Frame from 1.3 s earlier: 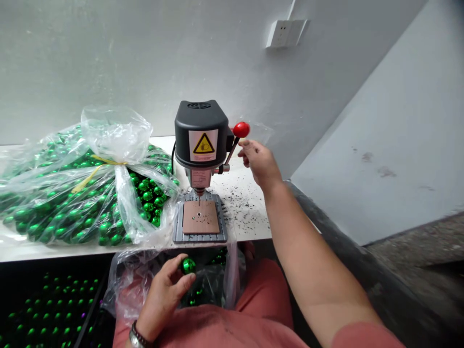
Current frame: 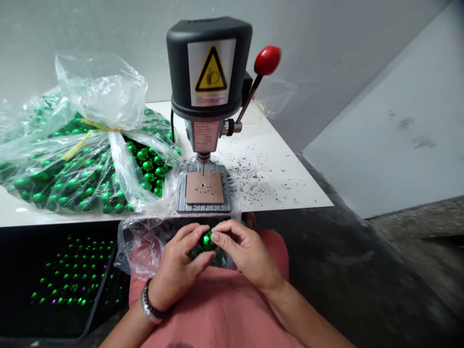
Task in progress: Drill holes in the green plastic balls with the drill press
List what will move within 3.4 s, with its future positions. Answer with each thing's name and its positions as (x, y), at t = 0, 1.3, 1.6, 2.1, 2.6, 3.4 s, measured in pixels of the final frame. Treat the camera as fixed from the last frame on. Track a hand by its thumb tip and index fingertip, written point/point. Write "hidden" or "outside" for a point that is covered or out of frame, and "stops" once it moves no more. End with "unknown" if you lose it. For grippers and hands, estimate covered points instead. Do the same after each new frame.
shiny green plastic ball: (208, 241) (202, 240) (199, 239) (198, 236) (203, 227) (235, 203)
left hand: (209, 252)/(210, 229) (205, 252)/(203, 226) (202, 250)/(201, 226) (200, 243)/(200, 226) (203, 234)/(202, 217) (227, 207)/(228, 197)
right hand: (214, 236)/(211, 237) (215, 239)/(210, 240) (212, 240)/(206, 240) (216, 235)/(209, 235) (220, 237)/(214, 239) (238, 212)/(237, 194)

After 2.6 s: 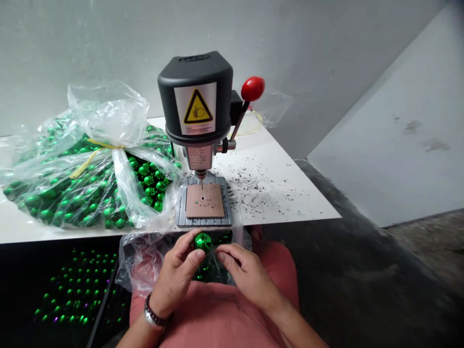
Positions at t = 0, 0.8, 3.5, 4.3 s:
shiny green plastic ball: (202, 243) (234, 217) hidden hidden
left hand: (202, 250)/(201, 231) (226, 221)/(227, 210) (207, 278)/(209, 265) (199, 286)/(204, 272)
right hand: (220, 253)/(214, 254) (237, 227)/(236, 208) (235, 203)/(229, 207) (201, 187)/(201, 188)

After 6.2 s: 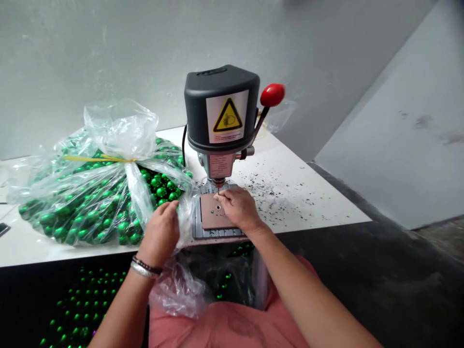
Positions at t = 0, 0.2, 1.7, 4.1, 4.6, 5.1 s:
shiny green plastic ball: hidden hidden (154, 176) (194, 225) (193, 223) hidden
shiny green plastic ball: hidden hidden (157, 196) (194, 262) (192, 259) hidden
shiny green plastic ball: hidden hidden (163, 185) (199, 242) (198, 240) hidden
left hand: (175, 215)/(178, 204) (159, 215)/(160, 209) (154, 174)/(164, 179) (190, 226)/(197, 225) (190, 223)/(196, 221) (177, 203)/(172, 191)
right hand: (216, 197)/(217, 200) (214, 198)/(219, 200) (260, 103)/(251, 107) unknown

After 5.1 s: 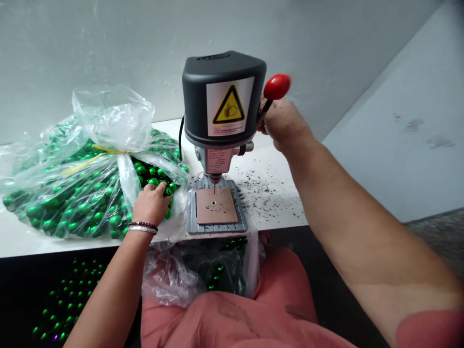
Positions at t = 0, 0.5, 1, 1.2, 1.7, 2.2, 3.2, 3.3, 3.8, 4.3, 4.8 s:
shiny green plastic ball: hidden hidden hidden (181, 214) (195, 221) (202, 231) (199, 227) (201, 224) (222, 238) (208, 210) (210, 200)
shiny green plastic ball: hidden hidden hidden (172, 235) (188, 252) (200, 253) (196, 249) (197, 245) (214, 258) hidden hidden
left hand: (171, 196)/(167, 184) (182, 210)/(175, 207) (185, 199)/(184, 201) (174, 198)/(181, 204) (190, 219)/(198, 220) (199, 230)/(206, 231) (198, 228)/(202, 227) (201, 226)/(203, 224) (222, 241)/(225, 231) (213, 216)/(210, 207) (213, 204)/(208, 194)
right hand: (255, 96)/(255, 116) (255, 95)/(255, 115) (255, 93)/(256, 117) (259, 94)/(255, 114) (257, 100)/(255, 114) (255, 97)/(256, 115) (274, 120)/(265, 126) (273, 141)/(264, 147) (229, 245)/(219, 228) (240, 229)/(231, 217) (267, 241)/(256, 238)

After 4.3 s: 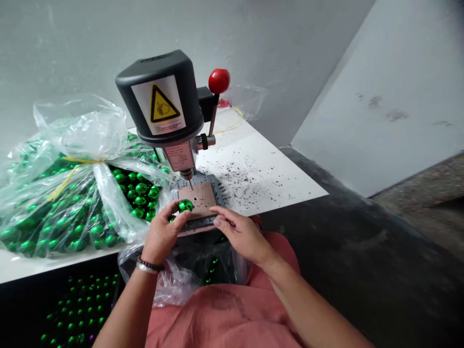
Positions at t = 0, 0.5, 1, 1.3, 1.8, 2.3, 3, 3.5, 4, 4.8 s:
drill press lever with red knob: (218, 89) (218, 89) (218, 89) (218, 89) (212, 93) (217, 108) (236, 150) (236, 162) (235, 168) (236, 135)
shiny green plastic ball: (186, 207) (190, 198) (194, 197) stops
left hand: (190, 212)/(188, 204) (192, 201)/(189, 192) (197, 200)/(192, 190) (196, 202)/(194, 194) (196, 202)/(193, 194) (195, 203)/(193, 195) (197, 202)/(194, 194) (197, 203)/(194, 195) (197, 203)/(195, 195) (195, 207)/(192, 196)
right hand: (215, 220)/(209, 210) (243, 227)/(235, 227) (245, 231)/(238, 231) (275, 144)/(265, 143) (193, 36)/(217, 84) (212, 73)/(218, 94) (222, 141)/(226, 144) (226, 155)/(222, 146) (225, 165)/(223, 154) (226, 123)/(219, 117)

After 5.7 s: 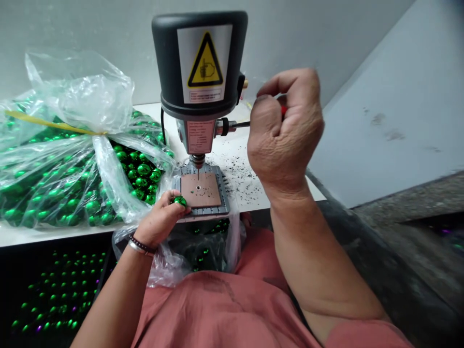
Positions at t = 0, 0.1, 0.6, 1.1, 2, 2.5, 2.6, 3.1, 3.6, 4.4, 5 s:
drill press lever with red knob: (277, 113) (277, 112) (275, 109) (275, 110) (266, 63) (271, 133) (268, 140) (261, 152) (244, 154) (257, 104) (258, 105)
shiny green plastic ball: (179, 202) (179, 198) (185, 188) (187, 188) (199, 183) (199, 184) (199, 184) (199, 184) (198, 184) hidden hidden
left hand: (186, 203)/(184, 195) (188, 201)/(183, 190) (186, 193)/(185, 181) (190, 191)/(187, 178) (202, 187)/(200, 176) (202, 189)/(201, 176) (202, 189)/(202, 177) (202, 190)/(203, 181) (202, 190)/(202, 182) (163, 180)/(164, 173) (157, 183)/(154, 178)
right hand: (268, 99)/(257, 100) (270, 98)/(258, 99) (269, 96)/(256, 102) (269, 96)/(254, 103) (263, 31)/(255, 45) (266, 120)/(254, 116) (262, 130)/(252, 121) (254, 146)/(249, 132) (249, 159)/(244, 145) (269, 75)/(253, 67) (268, 76)/(250, 76)

